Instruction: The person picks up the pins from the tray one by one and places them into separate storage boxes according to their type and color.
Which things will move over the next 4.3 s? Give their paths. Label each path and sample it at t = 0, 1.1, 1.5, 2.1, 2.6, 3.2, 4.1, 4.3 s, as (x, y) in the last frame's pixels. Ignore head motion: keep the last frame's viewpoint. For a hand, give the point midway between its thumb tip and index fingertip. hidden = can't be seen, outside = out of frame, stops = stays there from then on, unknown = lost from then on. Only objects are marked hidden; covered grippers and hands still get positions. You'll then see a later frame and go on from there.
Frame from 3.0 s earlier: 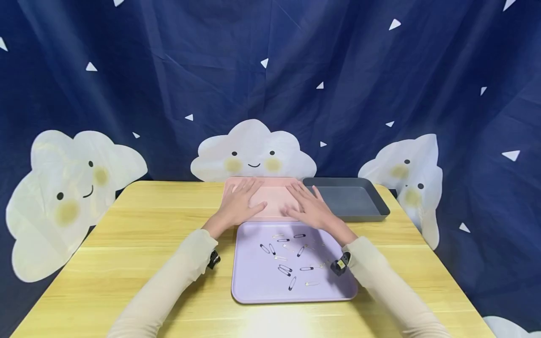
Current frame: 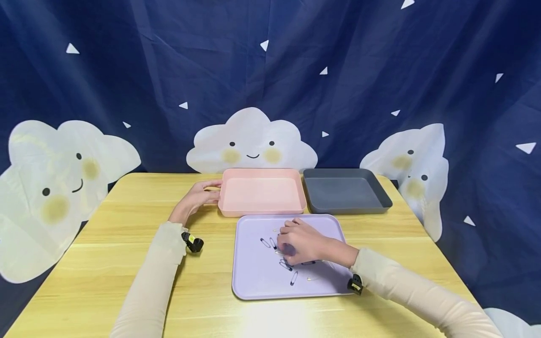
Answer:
black safety pin: (287, 262) (287, 262) (286, 261) (286, 260) (286, 261) (286, 254) (285, 197) (283, 190)
right hand: (284, 257) (289, 263) (292, 262) (292, 262) (292, 264) (291, 254) (289, 201) (286, 192)

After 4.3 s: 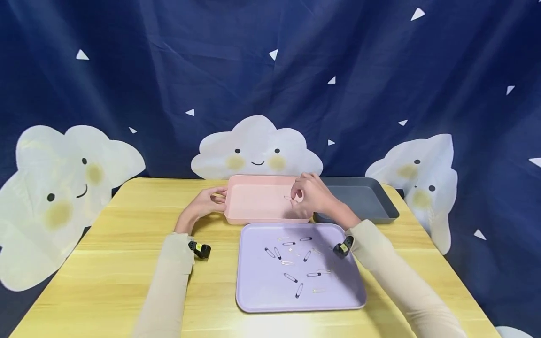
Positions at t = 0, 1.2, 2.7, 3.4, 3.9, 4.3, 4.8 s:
black safety pin: (289, 198) (270, 194) (270, 199) stops
right hand: (292, 200) (272, 197) (287, 204) (306, 234) (310, 241) stops

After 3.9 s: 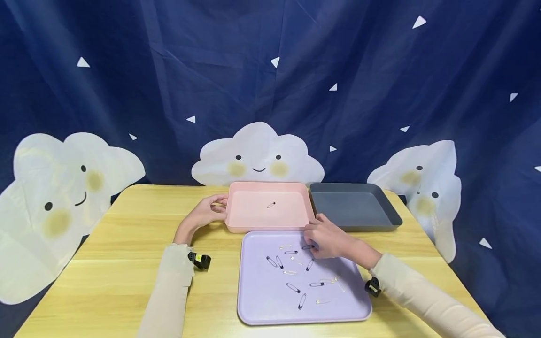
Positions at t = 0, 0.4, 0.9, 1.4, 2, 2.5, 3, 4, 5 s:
black safety pin: (308, 247) (308, 247) (308, 249) (307, 249) (308, 249) (308, 241) (302, 222) (289, 201) (285, 204)
right hand: (312, 249) (313, 250) (312, 251) (312, 251) (313, 250) (312, 242) (308, 224) (294, 202) (290, 205)

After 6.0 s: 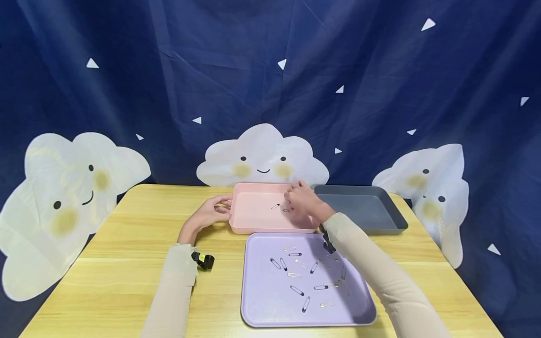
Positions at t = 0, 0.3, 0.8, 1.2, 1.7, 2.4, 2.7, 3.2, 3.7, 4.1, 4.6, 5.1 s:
black safety pin: (295, 254) (295, 254) (295, 254) (295, 254) (295, 254) (295, 254) (295, 254) (295, 254) (296, 256) (296, 256) (298, 248) (298, 230)
right hand: (290, 208) (291, 207) (292, 209) (292, 216) (298, 235) (300, 255) (299, 257) (299, 258) (300, 258) (301, 258) (303, 251) (301, 232)

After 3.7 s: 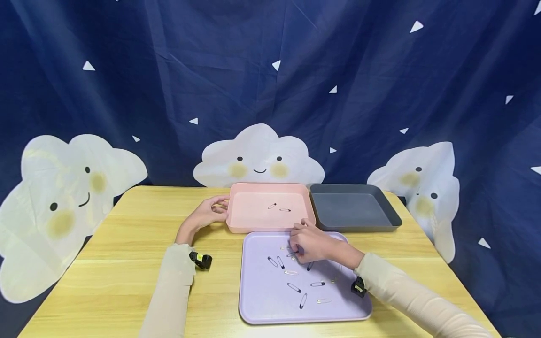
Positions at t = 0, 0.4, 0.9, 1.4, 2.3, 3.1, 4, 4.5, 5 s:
black safety pin: (292, 253) (293, 254) (294, 246) (295, 228) (285, 200) stops
right hand: (297, 256) (297, 256) (299, 249) (298, 230) (290, 201) (292, 202) (290, 203) stops

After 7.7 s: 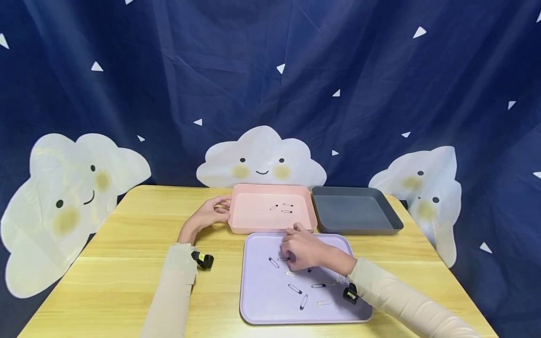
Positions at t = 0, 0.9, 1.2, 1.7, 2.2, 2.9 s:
black safety pin: (284, 260) (285, 261) (285, 260) (286, 257) (287, 247) (286, 219)
right hand: (288, 263) (288, 262) (289, 261) (289, 259) (291, 248) (291, 220)

